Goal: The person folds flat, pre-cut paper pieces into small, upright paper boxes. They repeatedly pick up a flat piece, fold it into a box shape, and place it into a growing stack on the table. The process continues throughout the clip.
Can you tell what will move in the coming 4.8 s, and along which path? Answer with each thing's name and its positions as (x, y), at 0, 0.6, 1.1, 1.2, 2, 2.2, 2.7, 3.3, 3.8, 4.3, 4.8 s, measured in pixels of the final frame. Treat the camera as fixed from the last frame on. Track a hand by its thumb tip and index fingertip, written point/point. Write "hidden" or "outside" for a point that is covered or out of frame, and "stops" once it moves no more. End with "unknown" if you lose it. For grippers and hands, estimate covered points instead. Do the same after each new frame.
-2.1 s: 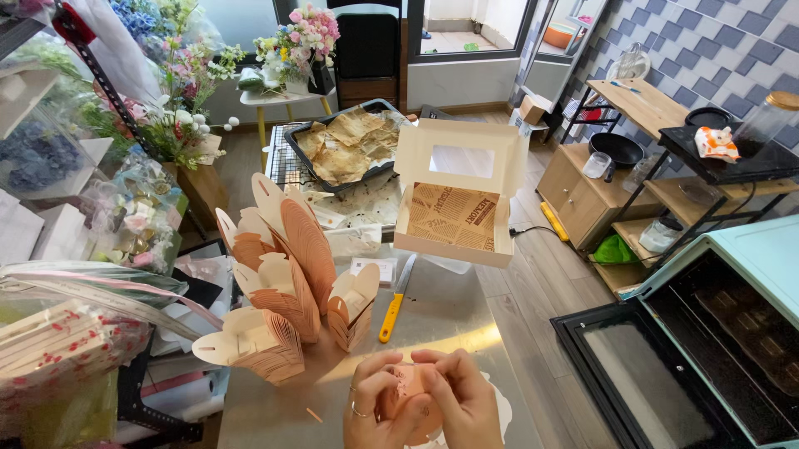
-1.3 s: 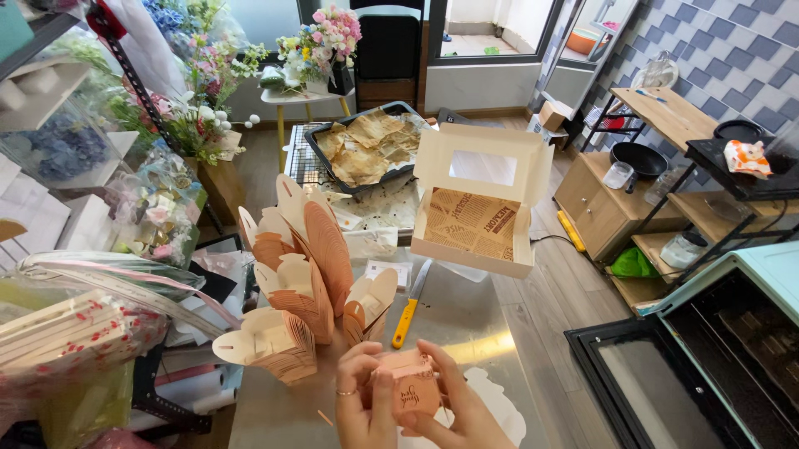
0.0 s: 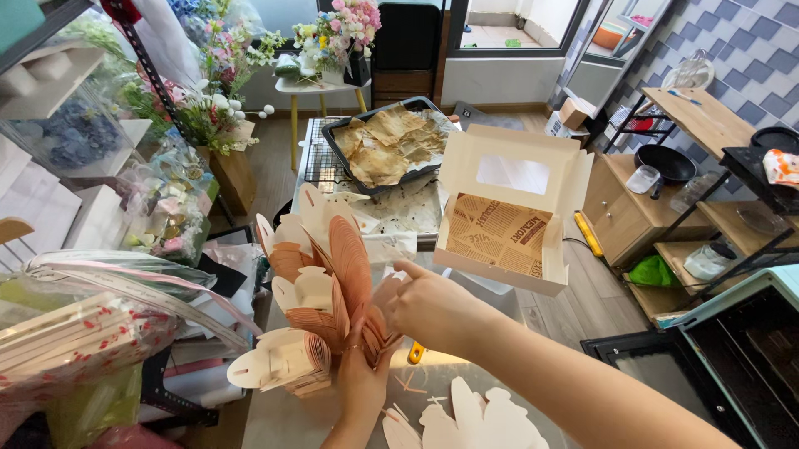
peach paper favor box: (386, 312) (373, 323) (396, 334) stops
peach paper favor box: (468, 422) (468, 422) (452, 439) (454, 440) (484, 410) (482, 432) outside (414, 386) (433, 394) (430, 374) (435, 385)
left hand: (395, 345)/(359, 318) (389, 351)/(359, 325) (402, 366)/(353, 345) (403, 372)/(362, 348) (467, 399)/(474, 390) (463, 411)/(462, 382) (449, 428)/(459, 394) (443, 413)/(453, 396) (450, 421)/(461, 404) (432, 397)/(440, 391) (445, 414)/(451, 404)
right hand: (420, 321)/(429, 331) (403, 347)/(403, 348) outside/(521, 395) outside/(520, 402) (503, 426)/(520, 375) (498, 428)/(488, 406) (494, 399)/(470, 402) (489, 397)/(498, 377) (504, 399)/(511, 360) (487, 430)/(488, 410) (480, 407)/(485, 388)

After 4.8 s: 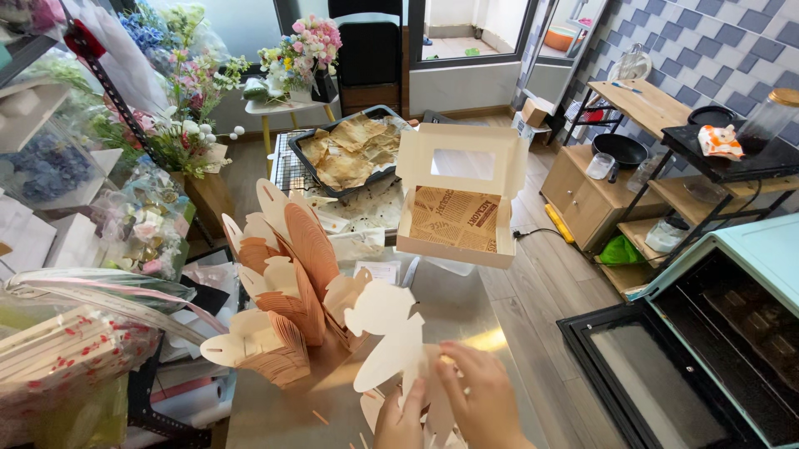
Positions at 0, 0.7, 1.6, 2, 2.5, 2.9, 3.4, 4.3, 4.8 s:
peach paper favor box: (399, 352) (416, 385) (411, 389) (418, 390) (431, 386) (414, 391) (428, 378) (405, 424) (410, 417)
left hand: (417, 383)/(424, 377) (392, 370)/(406, 360) (367, 362)/(378, 360) (380, 390)/(388, 333) (417, 382)/(420, 376) (398, 360)/(398, 370) (404, 355)/(395, 340) (412, 406)/(388, 388) (402, 388)/(402, 388)
right hand: (438, 363)/(441, 347) (429, 365)/(437, 345) (456, 359)/(457, 317) (466, 365)/(454, 354) (462, 374)/(453, 356) (470, 385)/(456, 370) (448, 384)/(453, 343) (424, 406)/(441, 401) (426, 381)/(424, 365)

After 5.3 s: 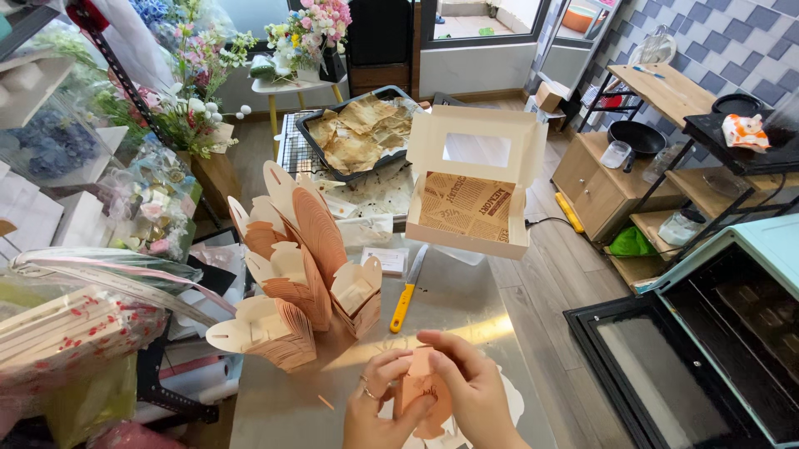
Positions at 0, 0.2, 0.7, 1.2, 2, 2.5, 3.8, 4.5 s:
peach paper favor box: (422, 393) (413, 381) (387, 370) (338, 293) (350, 280) (350, 280) (349, 299) (356, 298)
peach paper favor box: (459, 424) (459, 424) (459, 424) (459, 424) (459, 424) (459, 424) (459, 424) (442, 389)
left hand: (432, 398)/(412, 360) (431, 394)/(401, 368) (385, 370)/(365, 351) (381, 341)/(328, 301) (373, 314)/(346, 287) (374, 314)/(343, 289) (375, 315)/(343, 291) (405, 363)/(380, 342)
right hand: (435, 355)/(423, 341) (431, 360)/(414, 342) (393, 389)/(397, 321) (357, 293)/(339, 283) (381, 282)/(350, 283) (378, 286)/(368, 280) (375, 317)/(373, 313) (470, 403)/(493, 363)

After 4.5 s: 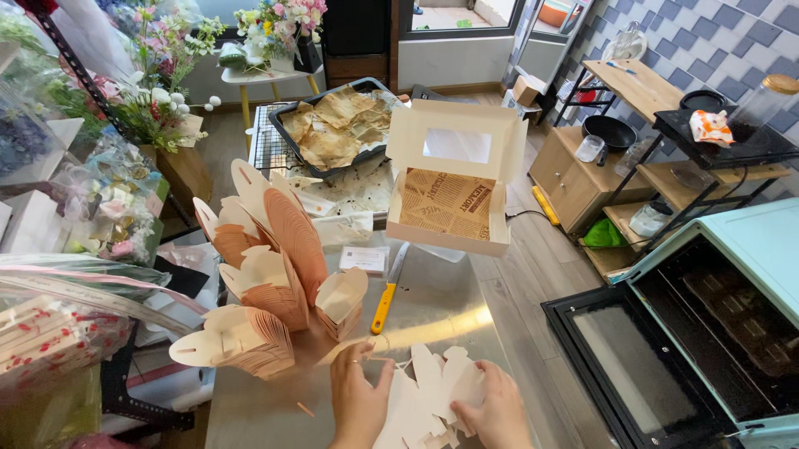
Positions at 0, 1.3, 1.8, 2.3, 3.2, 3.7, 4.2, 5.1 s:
peach paper favor box: (431, 394) (428, 343) (459, 375) outside outside outside outside (431, 390)
left hand: (393, 365)/(367, 345) (416, 354)/(414, 354) (493, 419)/(509, 413) outside outside outside outside (356, 386)/(390, 356)
right hand: (458, 403)/(480, 362) (462, 383)/(461, 363) (551, 433)/(546, 424) outside outside outside outside (464, 382)/(457, 388)

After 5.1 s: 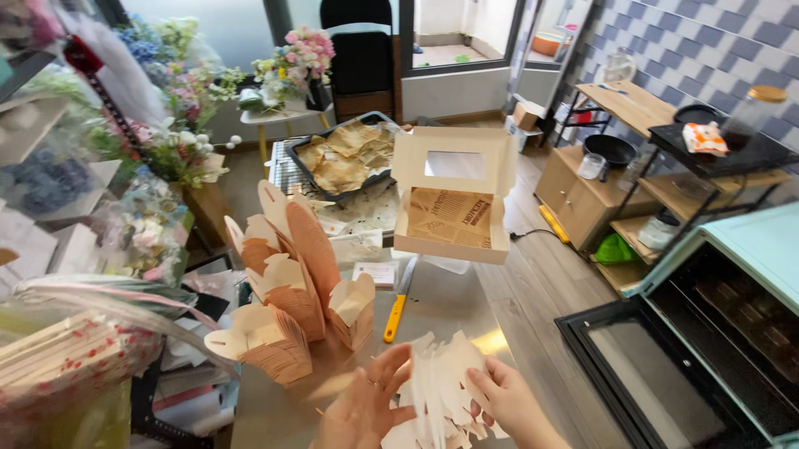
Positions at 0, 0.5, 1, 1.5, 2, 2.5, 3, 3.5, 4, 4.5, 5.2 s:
peach paper favor box: (439, 384) (430, 382) (422, 393) (409, 400) (418, 412) (425, 408) (427, 405) (433, 405) (426, 397) (415, 393) (362, 298)
left hand: (368, 368)/(398, 344) (423, 393)/(400, 363) (390, 368)/(397, 357) (404, 382)/(396, 363) (427, 400)/(405, 394) (431, 393)/(401, 380) (419, 387)/(413, 374) (423, 386)/(420, 377) (440, 403)/(425, 406) (412, 393)/(387, 365) (369, 387)/(353, 377)
right hand: (470, 373)/(464, 380) (445, 360)/(432, 338) (468, 375)/(455, 360) (455, 393)/(430, 347) (431, 404)/(435, 375) (436, 395)/(438, 370) (438, 388)/(450, 380) (435, 375)/(432, 369) (433, 388)/(433, 381) (428, 387)/(414, 362) (387, 316)/(370, 292)

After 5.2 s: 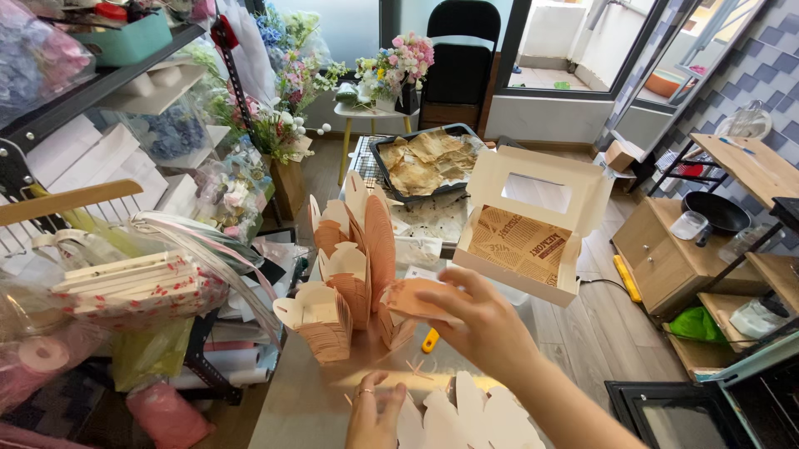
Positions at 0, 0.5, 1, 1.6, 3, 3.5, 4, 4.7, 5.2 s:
peach paper favor box: (418, 301) (392, 305) (413, 299) stops
peach paper favor box: (464, 419) (464, 419) (464, 419) (472, 426) (524, 441) (420, 383) (426, 362) (464, 383) (450, 392)
left hand: (399, 388)/(386, 374) (400, 400)/(386, 388) (407, 388)/(395, 375) outside/(425, 388) (465, 419)/(478, 392) (435, 405)/(436, 388) (433, 399)/(440, 391) (464, 429)/(461, 411) (428, 385)/(434, 381)
right hand: (438, 326)/(428, 298) (422, 300)/(394, 267) (417, 325)/(413, 302) (496, 447)/(525, 408) (493, 395)/(476, 388) (482, 388)/(486, 376) (484, 394)/(492, 386) (486, 384)/(490, 364) (471, 398)/(477, 386)

